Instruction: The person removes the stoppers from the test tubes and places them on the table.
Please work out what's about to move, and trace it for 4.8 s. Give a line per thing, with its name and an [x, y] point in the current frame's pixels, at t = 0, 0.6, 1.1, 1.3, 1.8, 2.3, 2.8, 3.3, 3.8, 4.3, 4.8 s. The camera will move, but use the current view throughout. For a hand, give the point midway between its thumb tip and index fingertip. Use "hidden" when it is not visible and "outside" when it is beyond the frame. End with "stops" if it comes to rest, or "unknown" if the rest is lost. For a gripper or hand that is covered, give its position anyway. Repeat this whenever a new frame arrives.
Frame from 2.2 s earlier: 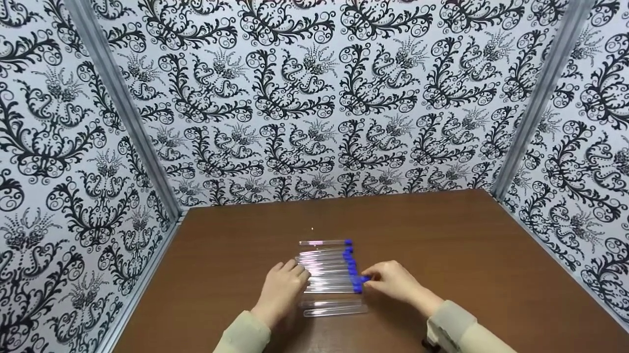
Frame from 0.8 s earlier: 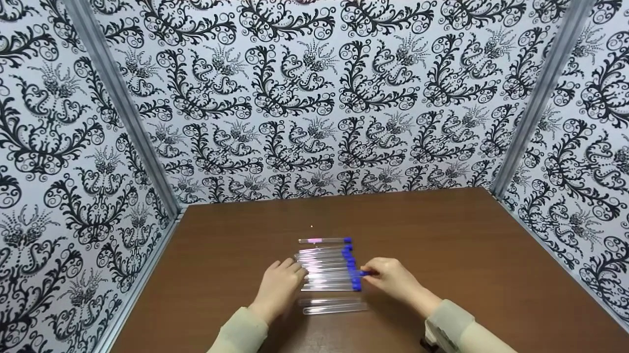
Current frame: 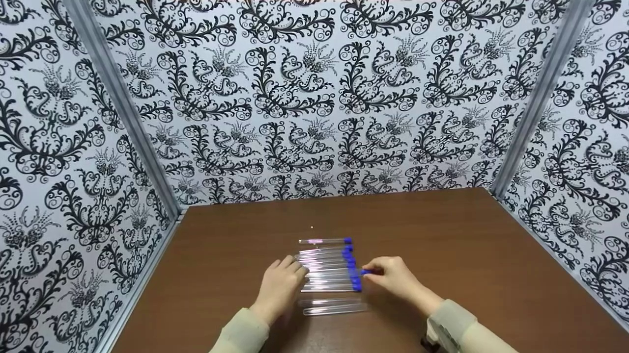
clear test tube: [330, 274] [329, 271] [332, 274] [332, 278] [332, 288] [331, 292] stops
blue stopper: [366, 272] [371, 269] [379, 265] [381, 267] [387, 268] stops
left hand: [308, 277] [306, 276] [310, 277] [309, 284] [307, 291] [309, 294] [308, 295] [308, 295] [307, 296] [307, 302] [304, 300]
right hand: [366, 276] [370, 273] [379, 269] [382, 270] [387, 271] stops

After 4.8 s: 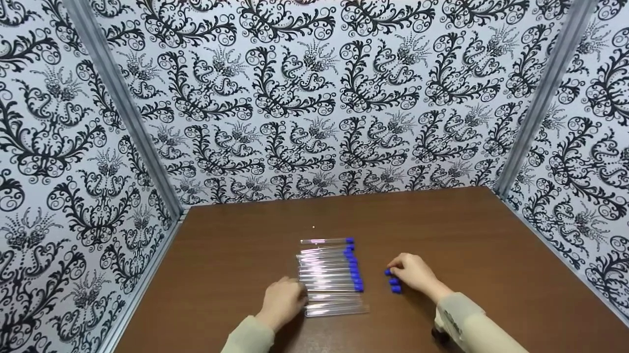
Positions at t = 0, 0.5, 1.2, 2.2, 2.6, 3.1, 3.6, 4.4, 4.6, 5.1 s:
clear test tube: [330, 288] [330, 288] [330, 288] [330, 288] [329, 289] [329, 286] [329, 278] stops
blue stopper: [360, 288] [360, 288] [360, 288] [360, 288] [358, 288] [360, 285] [359, 277] stops
left hand: [305, 301] [306, 300] [303, 297] [299, 293] [300, 295] [303, 290] [304, 281] [305, 274] stops
right hand: [390, 272] [394, 273] [390, 271] [364, 290] [363, 289] [362, 289] [362, 281] stops

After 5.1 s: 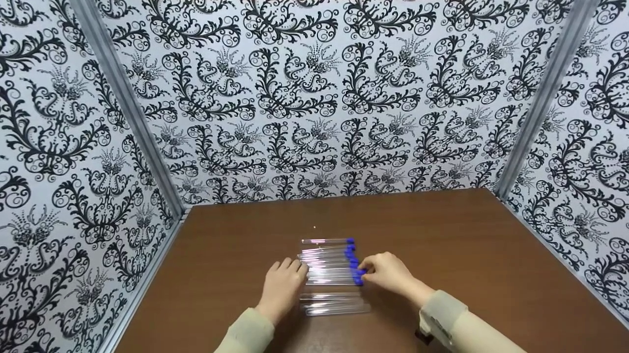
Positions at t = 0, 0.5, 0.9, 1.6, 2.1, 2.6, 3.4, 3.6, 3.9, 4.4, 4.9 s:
clear test tube: [330, 273] [330, 272] [330, 271] [328, 267] [329, 264] [330, 276] [330, 287] stops
blue stopper: [362, 273] [363, 272] [364, 271] [374, 265] [375, 263] [382, 261] [388, 261] [388, 261] [388, 264] stops
left hand: [305, 274] [307, 277] [308, 277] [300, 277] [304, 273] [306, 279] [308, 286] [307, 288] stops
right hand: [364, 276] [365, 276] [368, 275] [375, 269] [375, 265] [383, 265] [391, 263] stops

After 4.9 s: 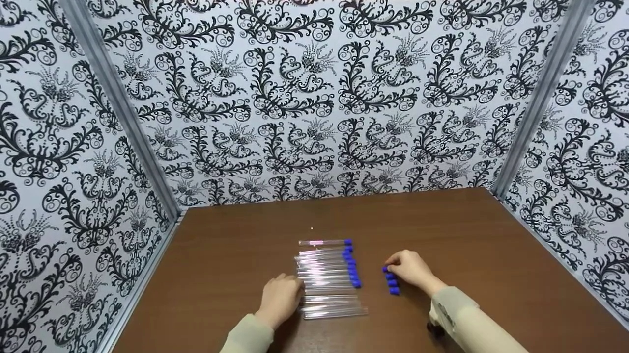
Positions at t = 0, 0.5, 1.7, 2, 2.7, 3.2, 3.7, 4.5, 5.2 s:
blue stopper: [357, 284] [357, 284] [357, 284] [357, 284] [357, 283] [358, 277] [357, 273] stops
left hand: [302, 294] [304, 296] [300, 290] [302, 290] [306, 289] [306, 286] stops
right hand: [389, 269] [390, 269] [366, 285] [362, 286] [360, 286] [359, 281] [358, 279] stops

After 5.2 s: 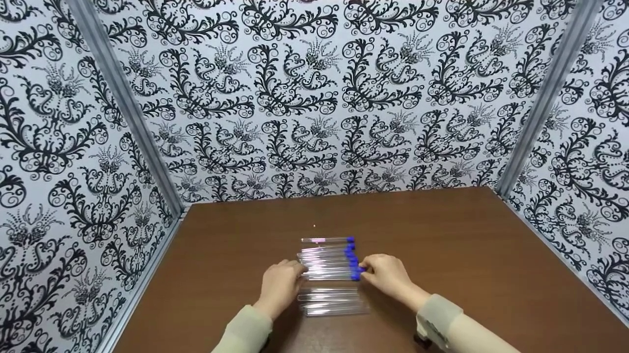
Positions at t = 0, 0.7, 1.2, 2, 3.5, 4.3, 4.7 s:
clear test tube: [329, 270] [329, 268] [328, 267] [329, 276] [329, 284] stops
blue stopper: [362, 269] [364, 268] [368, 264] [378, 259] [386, 259] stops
right hand: [364, 273] [368, 272] [370, 268] [379, 262] [389, 260] stops

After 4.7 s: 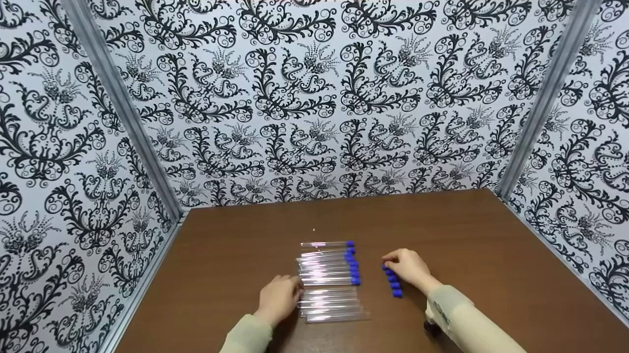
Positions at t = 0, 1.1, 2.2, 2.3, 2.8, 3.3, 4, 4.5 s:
right hand: [386, 264] [388, 264] [369, 273] [364, 278] [360, 285] [359, 283] stops

